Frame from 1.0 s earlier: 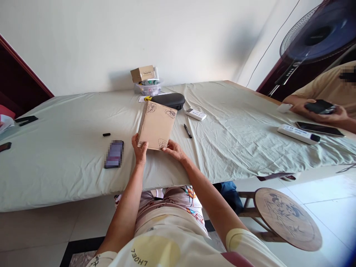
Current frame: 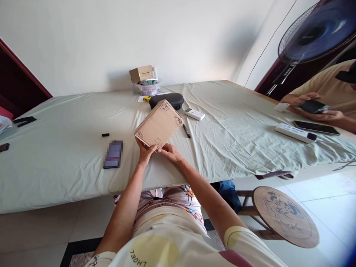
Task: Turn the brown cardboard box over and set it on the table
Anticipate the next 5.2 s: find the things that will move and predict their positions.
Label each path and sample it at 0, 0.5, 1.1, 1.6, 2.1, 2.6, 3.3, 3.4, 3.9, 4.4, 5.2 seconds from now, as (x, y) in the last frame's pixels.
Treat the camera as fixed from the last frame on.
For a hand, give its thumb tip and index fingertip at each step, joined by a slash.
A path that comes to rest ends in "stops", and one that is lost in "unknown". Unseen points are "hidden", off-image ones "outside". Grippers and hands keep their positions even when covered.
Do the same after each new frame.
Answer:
brown cardboard box with corner doodles: (160, 125) (160, 129) (159, 130) (159, 133) (153, 133) (156, 131) (159, 129) (158, 129) (158, 132) (157, 131) (163, 131)
left hand: (156, 145)/(136, 132) (149, 142)/(140, 129) (146, 142)/(140, 130) (142, 140)/(141, 131) (135, 140)/(134, 132) (141, 140)/(137, 132) (153, 143)/(139, 132) (155, 144)/(138, 132) (160, 144)/(138, 134) (155, 144)/(137, 133) (151, 144)/(144, 136)
right hand: (157, 151)/(157, 149) (178, 133)/(181, 128) (178, 133)/(179, 134) (180, 133)/(178, 137) (174, 135)/(170, 133) (177, 133)/(173, 134) (178, 133)/(176, 133) (173, 135)/(175, 132) (160, 142)/(177, 131) (177, 134)/(175, 136) unknown

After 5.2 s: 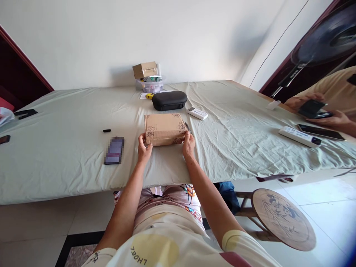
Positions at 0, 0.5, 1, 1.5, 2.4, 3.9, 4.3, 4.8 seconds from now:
black marker pen: (188, 128) (188, 128) (188, 128) (188, 128) (188, 128) (160, 149) (157, 151) (168, 142)

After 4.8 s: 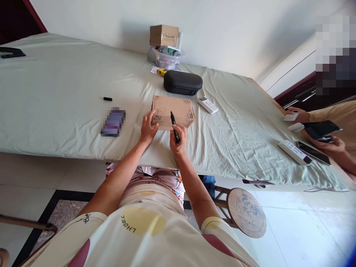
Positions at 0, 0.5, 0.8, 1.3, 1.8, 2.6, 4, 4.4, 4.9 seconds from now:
black marker pen: (175, 128) (200, 127) (194, 123) (193, 125) stops
smartphone with lit screen: (113, 122) (113, 122) (113, 122) (113, 122) (118, 124) (158, 133) (118, 124) stops
left hand: (158, 123)/(154, 112) (155, 126)/(150, 111) (145, 125)/(143, 112) (112, 123)/(98, 123) (121, 132)/(106, 127) (163, 146)/(148, 138) (122, 132)/(108, 126) (159, 123)/(146, 107) (156, 123)/(149, 113)
right hand: (172, 132)/(170, 126) (198, 122)/(200, 118) (188, 128)/(189, 122) (191, 125)/(191, 121) (202, 124)/(204, 117) (155, 160)/(155, 148) (198, 116)/(196, 114) (183, 121)/(188, 115) (178, 124)/(186, 115)

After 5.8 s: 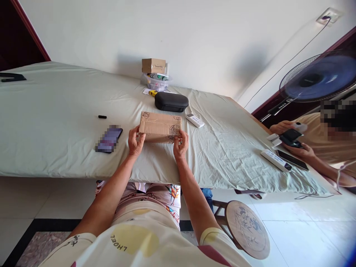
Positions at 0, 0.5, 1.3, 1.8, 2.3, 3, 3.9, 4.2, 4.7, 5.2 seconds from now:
left hand: (144, 134)/(140, 126) (148, 135)/(145, 126) (150, 137)/(149, 127) (149, 137)/(147, 126) (145, 139)/(141, 124) (153, 140)/(141, 125) (143, 133)/(135, 126) (140, 132)/(135, 127) (138, 133)/(137, 131) (139, 137)/(138, 134)
right hand: (176, 136)/(178, 129) (175, 136)/(178, 127) (164, 136)/(163, 127) (171, 136)/(182, 126) (167, 140)/(177, 129) (160, 138)/(176, 128) (177, 135)/(178, 129) (177, 136)/(177, 131) (173, 136)/(173, 133) (168, 142)/(170, 135)

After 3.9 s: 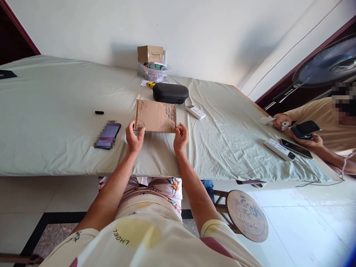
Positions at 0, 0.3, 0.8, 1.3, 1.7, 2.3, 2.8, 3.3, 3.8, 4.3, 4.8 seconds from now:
left hand: (143, 127)/(134, 121) (139, 126)/(134, 122) (138, 128)/(137, 126) (138, 132)/(137, 129) (139, 131)/(137, 129) (137, 130)/(136, 129) (138, 130)/(135, 127) (151, 134)/(135, 123) (152, 133)/(133, 123) (152, 133)/(131, 121) (147, 129)/(133, 120)
right hand: (178, 128)/(178, 122) (178, 129)/(177, 124) (174, 129)/(173, 126) (169, 135)/(171, 128) (171, 134)/(172, 128) (170, 133)/(171, 127) (170, 133)/(172, 126) (158, 134)/(177, 123) (159, 134)/(176, 122) (161, 133)/(174, 121) (173, 130)/(174, 123)

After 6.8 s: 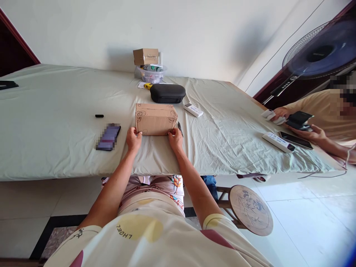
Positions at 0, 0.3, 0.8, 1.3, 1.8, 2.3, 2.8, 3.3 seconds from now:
left hand: (139, 133)/(136, 130) (151, 135)/(136, 123) (150, 132)/(133, 122) (140, 128)/(134, 125) (138, 128)/(135, 126) (138, 128)/(132, 123) (135, 130)/(134, 127) (141, 129)/(130, 121)
right hand: (169, 133)/(171, 130) (160, 133)/(176, 123) (161, 132)/(173, 122) (171, 128)/(172, 124) (173, 128)/(173, 126) (171, 128)/(172, 126) (170, 130)/(170, 130) (161, 138)/(163, 139)

